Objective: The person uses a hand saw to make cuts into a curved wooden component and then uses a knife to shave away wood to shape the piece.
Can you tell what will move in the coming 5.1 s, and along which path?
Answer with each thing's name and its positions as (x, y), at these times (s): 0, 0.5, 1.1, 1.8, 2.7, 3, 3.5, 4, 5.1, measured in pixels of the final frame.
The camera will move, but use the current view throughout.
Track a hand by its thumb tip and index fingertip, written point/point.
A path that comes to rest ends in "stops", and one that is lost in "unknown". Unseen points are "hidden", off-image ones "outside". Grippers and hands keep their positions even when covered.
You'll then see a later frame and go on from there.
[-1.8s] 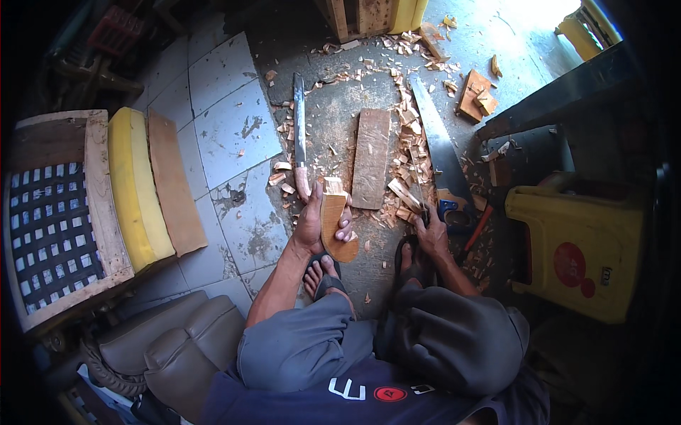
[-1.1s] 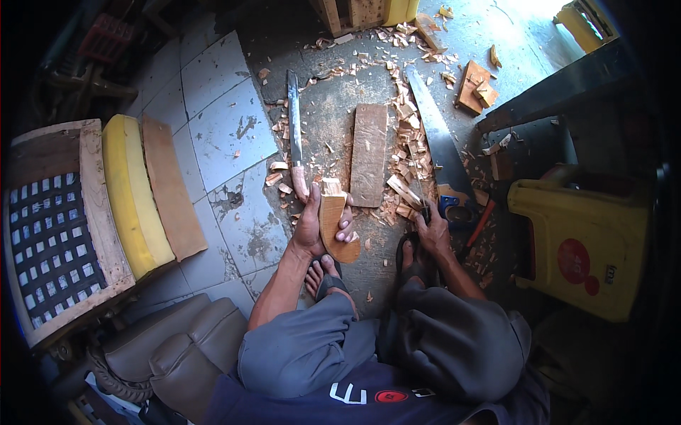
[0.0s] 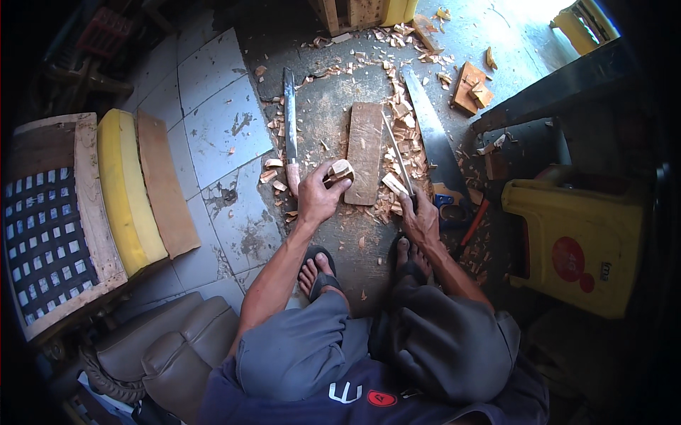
curved wooden piece: (337, 175) (353, 174) (369, 173) (375, 170) (375, 172) (377, 169) (376, 169) (374, 164) (361, 184)
long knife with a dark handle: (401, 165) (350, 141) (366, 139) (374, 132) (377, 141) (383, 137) (379, 139) (374, 127) (366, 163)
left hand: (348, 182)/(338, 162) (362, 180)/(354, 159) (377, 182)/(372, 164) (384, 176)/(379, 157) (382, 178)/(376, 159) (380, 175)/(374, 159) (377, 170)/(369, 151) (369, 174)/(366, 153) (370, 184)/(361, 166)
right hand: (404, 198)/(408, 185) (368, 188)/(369, 165) (383, 190)/(386, 165) (390, 189)/(393, 161) (394, 192)/(397, 163) (394, 191)/(396, 166) (391, 188)/(395, 159) (392, 184)/(395, 153) (381, 200)/(381, 177)

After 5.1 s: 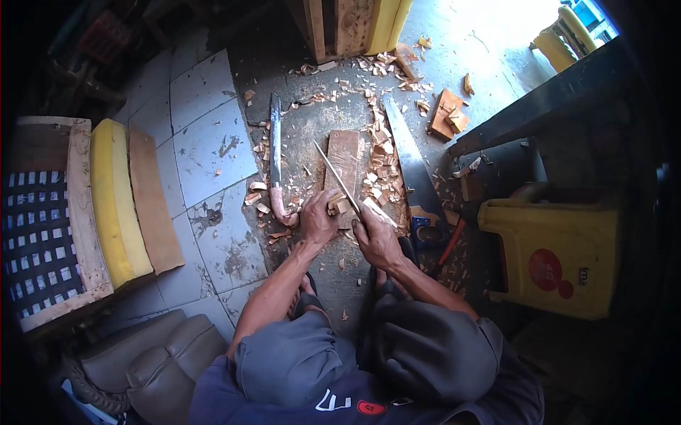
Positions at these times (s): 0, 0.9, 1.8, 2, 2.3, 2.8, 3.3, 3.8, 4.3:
curved wooden piece: (337, 205) (326, 207) (324, 220) (324, 212) (323, 208) (333, 212) (320, 200) (314, 196) (313, 197)
long knife with a dark handle: (342, 185) (374, 174) (364, 179) (350, 169) (321, 177) (331, 180) (351, 170) (329, 171) (324, 162)
left hand: (346, 205)/(338, 188) (349, 216)/(340, 210) (339, 220)/(336, 214) (337, 216)/(332, 210) (340, 209)/(331, 192) (345, 218)/(340, 202) (335, 206)/(320, 191) (321, 203)/(311, 191) (317, 207)/(308, 196)
right hand: (357, 220)/(356, 198) (374, 207)/(374, 209) (368, 211)/(369, 211) (362, 211)/(360, 203) (340, 220)/(338, 193) (350, 220)/(348, 198) (356, 213)/(365, 184) (343, 217)/(348, 195) (339, 212)/(348, 203)

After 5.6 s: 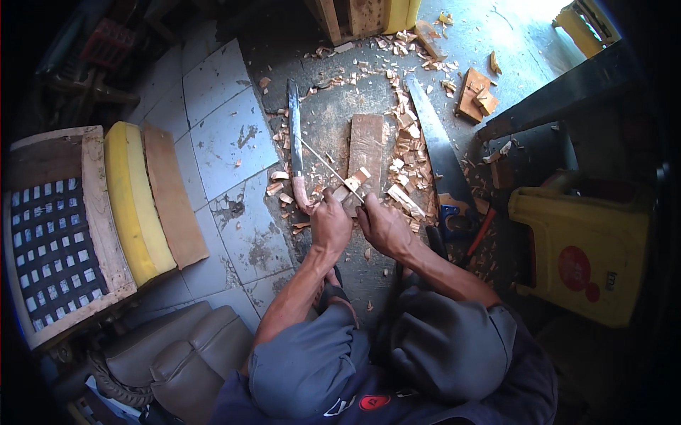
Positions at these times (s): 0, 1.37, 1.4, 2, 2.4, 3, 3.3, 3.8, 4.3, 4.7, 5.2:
curved wooden piece: (349, 188) (356, 185) (355, 186) (353, 186) (351, 189) (355, 190) (353, 189) (352, 192) (364, 213) (355, 223) (351, 194)
long knife with a dark handle: (336, 175) (342, 174) (342, 172) (336, 165) (353, 170) (342, 175) (351, 157) (354, 152) (375, 162) (390, 159) (450, 164)
left hand: (340, 198)/(326, 183) (348, 197)/(333, 187) (347, 196)/(333, 184) (344, 199)/(333, 183) (346, 201)/(332, 188) (352, 202)/(339, 194) (348, 204)/(333, 187) (345, 204)/(336, 187) (364, 222)/(362, 204) (357, 197)/(359, 191) (355, 189)/(348, 176)
right hand: (363, 212)/(371, 208) (368, 211)/(375, 204) (367, 213)/(373, 205) (363, 207)/(371, 200) (362, 211)/(373, 204) (365, 214)/(375, 210) (365, 206)/(375, 202) (363, 196)/(368, 184) (381, 205)/(382, 207) (393, 196)/(399, 184) (444, 199)/(460, 184)

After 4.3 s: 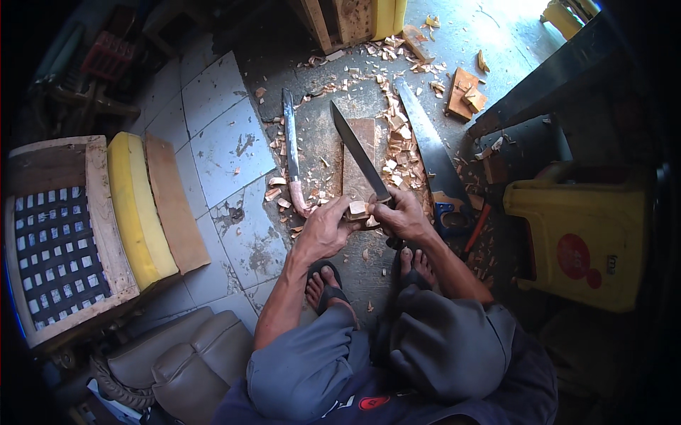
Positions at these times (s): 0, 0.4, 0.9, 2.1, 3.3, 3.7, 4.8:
curved wooden piece: (355, 211) (348, 222) (344, 196) (347, 188) (334, 202) stops
long knife with a dark handle: (363, 161) (378, 159) (439, 161) (493, 194) (337, 164) (321, 185) (323, 187)
left hand: (355, 221)/(353, 203) (348, 197)/(351, 192) (347, 191)/(340, 179) (349, 200)/(338, 181) (356, 203)/(338, 192) (355, 205)/(332, 193) (355, 208)/(336, 197)
right hand: (371, 203)/(372, 205) (382, 194)/(389, 183) (435, 195)/(450, 180) (482, 216)/(495, 210) (351, 216)/(357, 188) (350, 221)/(350, 197) (350, 225)/(355, 209)

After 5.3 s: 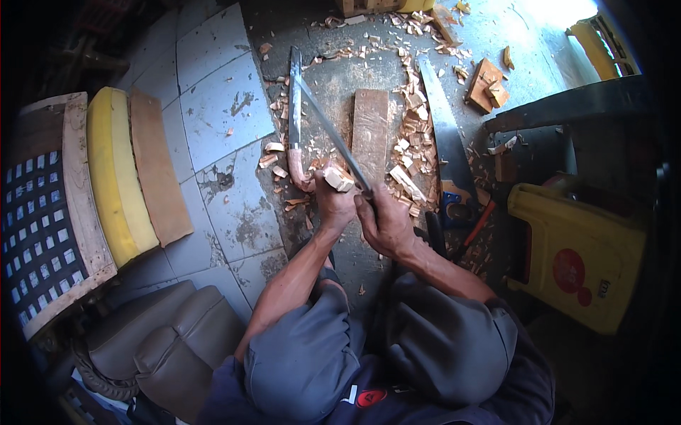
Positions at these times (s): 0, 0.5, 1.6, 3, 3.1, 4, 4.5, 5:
long knife with a dark handle: (339, 146) (333, 158) (338, 153) (341, 168) (336, 164) (340, 169) (352, 143) (335, 173)
right hand: (364, 201)/(369, 182) (358, 203)/(364, 182) (362, 204)/(370, 182) (366, 208)/(371, 195) (364, 207)/(369, 192) (365, 211)/(372, 194) (367, 205)/(377, 190) (361, 215)/(371, 202)

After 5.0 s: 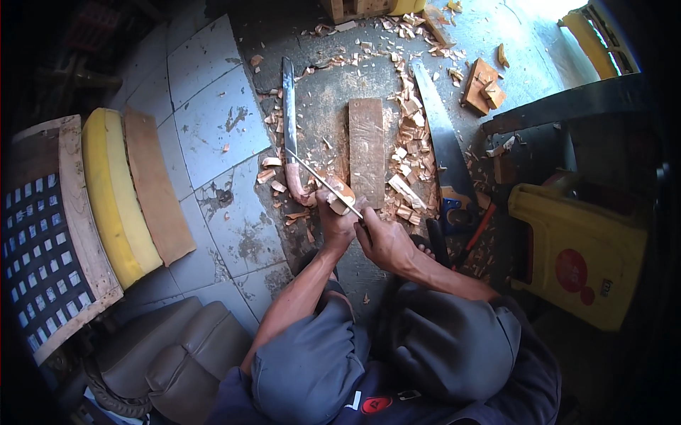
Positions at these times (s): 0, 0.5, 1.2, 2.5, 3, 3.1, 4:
long knife with a dark handle: (328, 187) (367, 160) (333, 185) (349, 164) (334, 186) (353, 168) (347, 154)
right hand: (357, 227)/(366, 213) (359, 218)/(366, 200) (365, 223)/(368, 203) (360, 218)/(371, 211) (364, 218)/(370, 207) (364, 219)/(375, 209) (354, 199)/(356, 178)

